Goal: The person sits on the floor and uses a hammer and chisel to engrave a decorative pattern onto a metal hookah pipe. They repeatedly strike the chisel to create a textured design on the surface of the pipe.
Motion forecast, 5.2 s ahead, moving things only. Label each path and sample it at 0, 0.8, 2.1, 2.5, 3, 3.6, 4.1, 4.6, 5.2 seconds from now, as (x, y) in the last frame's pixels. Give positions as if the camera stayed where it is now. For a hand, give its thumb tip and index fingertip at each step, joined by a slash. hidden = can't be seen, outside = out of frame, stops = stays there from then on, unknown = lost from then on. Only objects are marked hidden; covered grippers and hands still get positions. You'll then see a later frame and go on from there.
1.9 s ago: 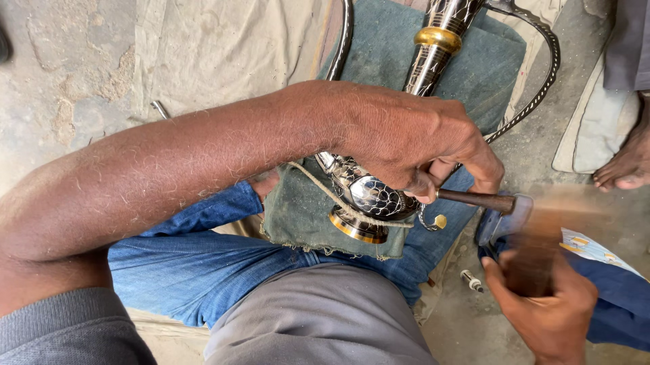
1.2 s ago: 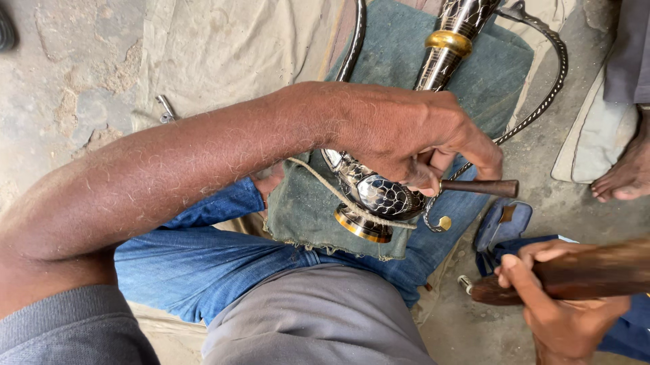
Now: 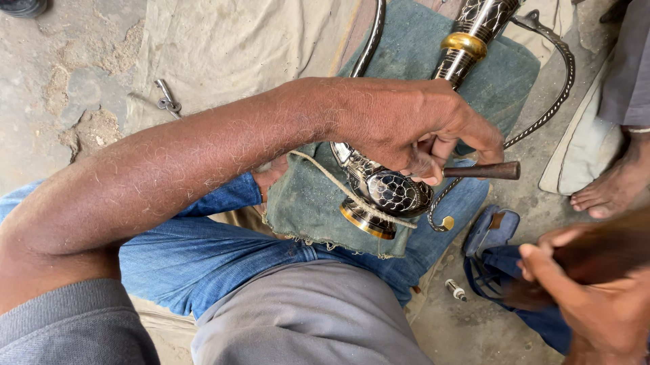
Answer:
dark metal chisel: (474, 171) (465, 148) (473, 119) (473, 109) (473, 96) (472, 75) (477, 68) (471, 60) (479, 50)
wooden mallet stick: (589, 259) (585, 240) (582, 150) (597, 141) (641, 90) (597, 94) (614, 68) outside (601, 36)
left hand: (434, 188)/(479, 168) (432, 168)/(488, 137) (437, 143)/(485, 110) (445, 136)/(496, 91) (450, 129)/(498, 78) (454, 108)/(492, 35) (462, 110)/(498, 42) (462, 100)/(492, 35) (472, 91)/(488, 42)
right hand: (534, 249)/(563, 234) (557, 226)/(578, 216) (567, 202)/(580, 186) (559, 206)/(575, 210) (578, 175)/(596, 178) (598, 158)/(607, 149) (600, 131)/(587, 113) (581, 117)/(579, 111) (601, 83)/(610, 69)

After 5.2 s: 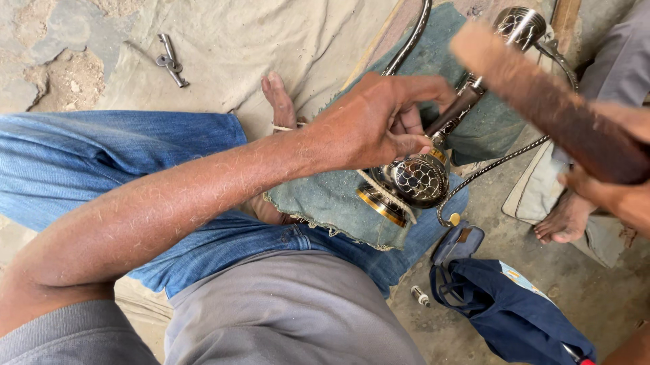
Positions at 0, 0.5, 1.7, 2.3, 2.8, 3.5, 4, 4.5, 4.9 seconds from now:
dark metal chisel: (451, 112) (452, 98) (448, 80) (487, 136) (475, 129) (473, 141) (422, 146) (383, 92) (349, 45)
wooden mallet stick: (548, 106) (636, 57) hidden (633, 175) (565, 171) (565, 275) outside (434, 220) (489, 202)
left hand: (441, 145)/(460, 106) (449, 137)/(457, 94) (451, 124)/(458, 73) (462, 169)/(490, 125) (444, 160)/(479, 117) (428, 161)/(458, 126) (385, 161)/(399, 142) (367, 76)/(388, 43) (351, 72)/(370, 44)
right hand: (545, 147)/(553, 134) (565, 138)/(571, 127) (589, 105)/(598, 107) (562, 218)/(586, 209) (541, 214)/(535, 214) (547, 235)/(550, 235) (618, 277)/(642, 271) (404, 228)/(419, 210) (425, 211)/(445, 197)

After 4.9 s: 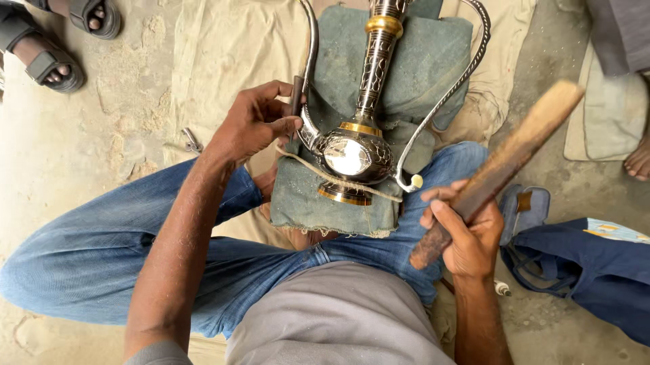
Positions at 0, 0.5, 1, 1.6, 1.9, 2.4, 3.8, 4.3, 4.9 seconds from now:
dark metal chisel: (297, 99) (276, 90) (382, 150) (402, 152) (392, 158) (392, 176) (392, 169) (388, 167) (361, 143)
wooden mallet stick: (498, 172) (431, 117) (505, 181) (464, 159) (502, 150) (469, 197) (469, 195) (503, 208) (510, 212)
engraved black and gold metal vessel: (369, 99) (341, 93) stops
left hand: (307, 117)/(312, 91) (290, 107)/(287, 85) (364, 167)/(383, 144) (358, 161)/(402, 133) (349, 181)/(394, 145) (344, 177)/(391, 164) (357, 166)/(398, 151) (355, 178)/(396, 158) (355, 165)/(360, 137)
right hand: (436, 203)/(452, 183) (387, 180)/(407, 160) (428, 232)/(453, 198) (443, 210)/(461, 197) (450, 213)/(468, 192) (454, 223)/(469, 219) (441, 226)/(458, 228) (448, 225)/(465, 223) (450, 225)/(469, 221)

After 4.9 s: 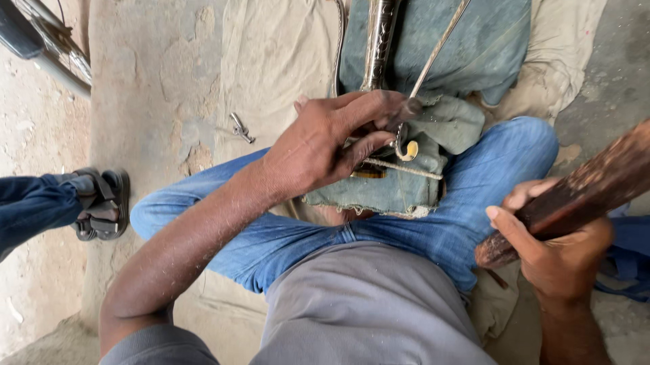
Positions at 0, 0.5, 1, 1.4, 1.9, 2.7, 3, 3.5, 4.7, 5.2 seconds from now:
dark metal chisel: (399, 116) (401, 123) (402, 130) (399, 137) (394, 154) (391, 106) (390, 117) (390, 125) (371, 95) (364, 109)
wooden mallet stick: (574, 195) (498, 149) (497, 138) (505, 147) (508, 130) (616, 120) (510, 99) (556, 115) outside (489, 83)
left hand: (392, 139)/(398, 110) (386, 149)/(404, 114) (384, 149)/(397, 121) (385, 150)/(403, 116) (370, 155)/(394, 132) (382, 131)/(401, 89) (374, 137)/(392, 100) (372, 143)/(387, 111) (373, 125)/(376, 81) (369, 137)/(358, 97)
right hand: (499, 208)/(521, 204) (550, 183)/(574, 153) (548, 176)/(570, 146) (555, 175)/(573, 144) (543, 171)/(559, 155) (543, 127)/(565, 111) (542, 127)/(558, 94) (566, 164)/(591, 112) (600, 132)/(629, 95) (564, 120)/(570, 86)

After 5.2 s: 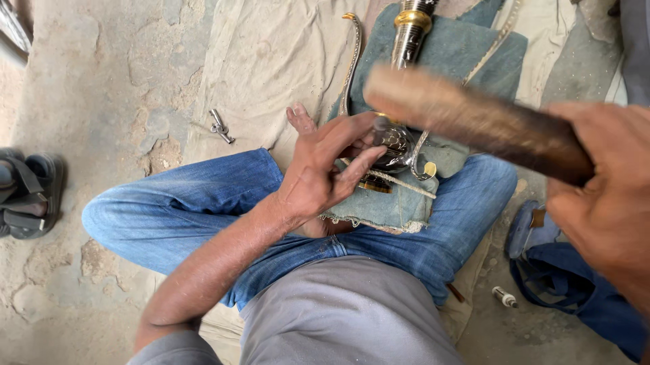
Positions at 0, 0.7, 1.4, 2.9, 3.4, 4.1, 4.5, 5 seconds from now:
dark metal chisel: (378, 129) (371, 137) (388, 151) (397, 158) (382, 103) (421, 141) (392, 139) (416, 149)
wooden mallet stick: (482, 124) (482, 135) (560, 129) (494, 177) (564, 257) (585, 118) (490, 141) (503, 168)
left hand: (378, 155)/(375, 117) (377, 158)/(373, 123) (375, 164)/(381, 145) (384, 166)/(406, 148) (388, 137)/(399, 93) (399, 156)/(424, 130) (384, 160)/(392, 127) (385, 151)/(424, 135)
right hand: (539, 164)/(547, 137) (562, 185)/(578, 132) (547, 199)/(569, 158) (538, 189)/(557, 187) (471, 209)/(512, 207) (513, 174)/(533, 149) (537, 183)/(549, 154) (503, 193)/(513, 192)

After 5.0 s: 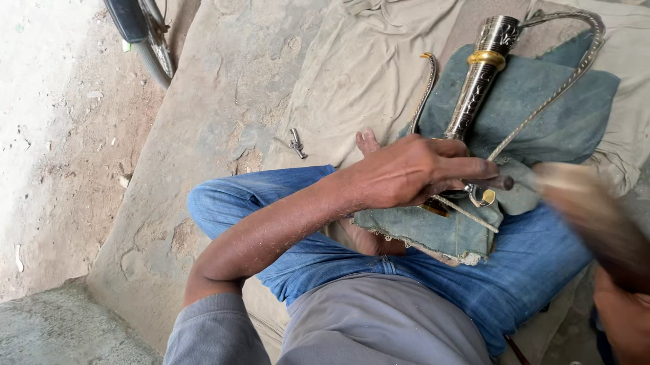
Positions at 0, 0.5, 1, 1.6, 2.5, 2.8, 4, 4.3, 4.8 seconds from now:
dark metal chisel: (487, 182) (473, 164) (478, 185) (476, 186) (513, 166) stops
wooden mallet stick: (599, 223) outside (583, 212) (580, 227) outside (603, 204) (604, 200) outside (621, 193)
left hand: (453, 181)/(498, 169) (460, 185)/(484, 151) (459, 192)/(485, 168) (459, 190)/(494, 173) (488, 180)/(520, 152) (489, 180)/(518, 153) (490, 180)/(537, 153) (491, 179)/(535, 148) (491, 180)/(538, 148)
right hand: (597, 252)/(611, 252) (607, 250)/(632, 254) (623, 250)/(645, 228) (629, 267)/(649, 255) (590, 247)/(627, 248) (614, 250)/(638, 235) (613, 239)/(633, 228) (616, 236)/(637, 221) (628, 236)/outside

